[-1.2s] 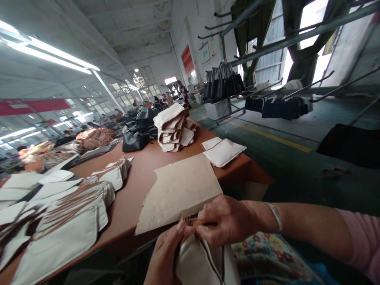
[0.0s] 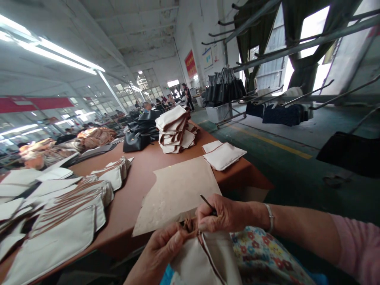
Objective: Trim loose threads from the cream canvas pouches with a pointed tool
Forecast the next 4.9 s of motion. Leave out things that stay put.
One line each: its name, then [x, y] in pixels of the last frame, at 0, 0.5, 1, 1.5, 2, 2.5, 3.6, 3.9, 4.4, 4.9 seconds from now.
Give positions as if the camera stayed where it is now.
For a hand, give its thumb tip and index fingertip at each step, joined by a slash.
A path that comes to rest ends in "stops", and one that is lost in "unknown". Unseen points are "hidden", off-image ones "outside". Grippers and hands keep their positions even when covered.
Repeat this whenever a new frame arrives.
pointed tool with red handle: [211, 207] [177, 204] [191, 195] [190, 206] [195, 232] [192, 192] [195, 198] [195, 197] [198, 199] [206, 213]
cream canvas pouch with brown trim: [205, 260] [190, 260] [182, 263] [188, 260] [186, 245] [190, 236] [194, 241] [194, 241] [200, 244] [195, 248]
left hand: [187, 234]/[186, 249] [187, 218]/[187, 231] [163, 257]/[157, 270] [172, 239]/[172, 246] [183, 226]/[180, 229] [186, 223]/[188, 226] [189, 219]/[188, 227] [193, 216]/[187, 227] [188, 220]/[191, 226] [186, 212]/[193, 229]
right hand: [200, 235]/[208, 235] [176, 232]/[172, 216] [187, 218]/[186, 209] [183, 235]/[187, 227] [188, 227]/[183, 222] [192, 210]/[189, 212] [190, 228]/[191, 219] [193, 219]/[190, 217] [194, 216]/[189, 216] [197, 221]/[198, 227]

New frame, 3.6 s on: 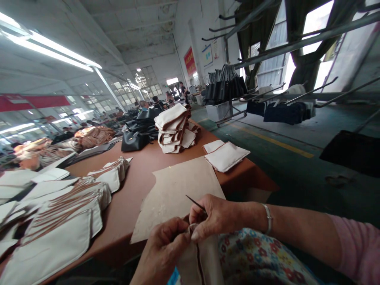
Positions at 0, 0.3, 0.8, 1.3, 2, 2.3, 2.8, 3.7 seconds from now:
pointed tool with red handle: [199, 207] [200, 206] [203, 207] [213, 225] [210, 212] [210, 212] [211, 207] [211, 212]
cream canvas pouch with brown trim: [201, 260] [200, 260] [206, 262] [202, 269] [213, 274] [213, 272] [215, 271] [221, 273]
left hand: [193, 233]/[193, 241] [198, 229]/[192, 241] [193, 232]/[196, 240] [191, 226]/[198, 245] [203, 241]/[200, 257] [199, 238]/[195, 255] [190, 244]/[191, 249] [190, 250]/[199, 256]
right hand: [196, 244]/[196, 231] [198, 232]/[194, 229] [199, 227]/[193, 227] [203, 236]/[204, 242] [201, 232]/[208, 239] [200, 240]/[205, 242] [204, 242]/[200, 242] [208, 248]/[205, 246]

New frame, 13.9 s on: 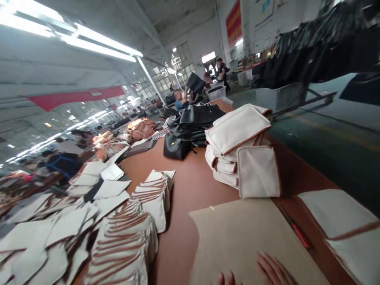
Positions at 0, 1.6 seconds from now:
fanned stack of cream pouches: [154, 194] [141, 195]

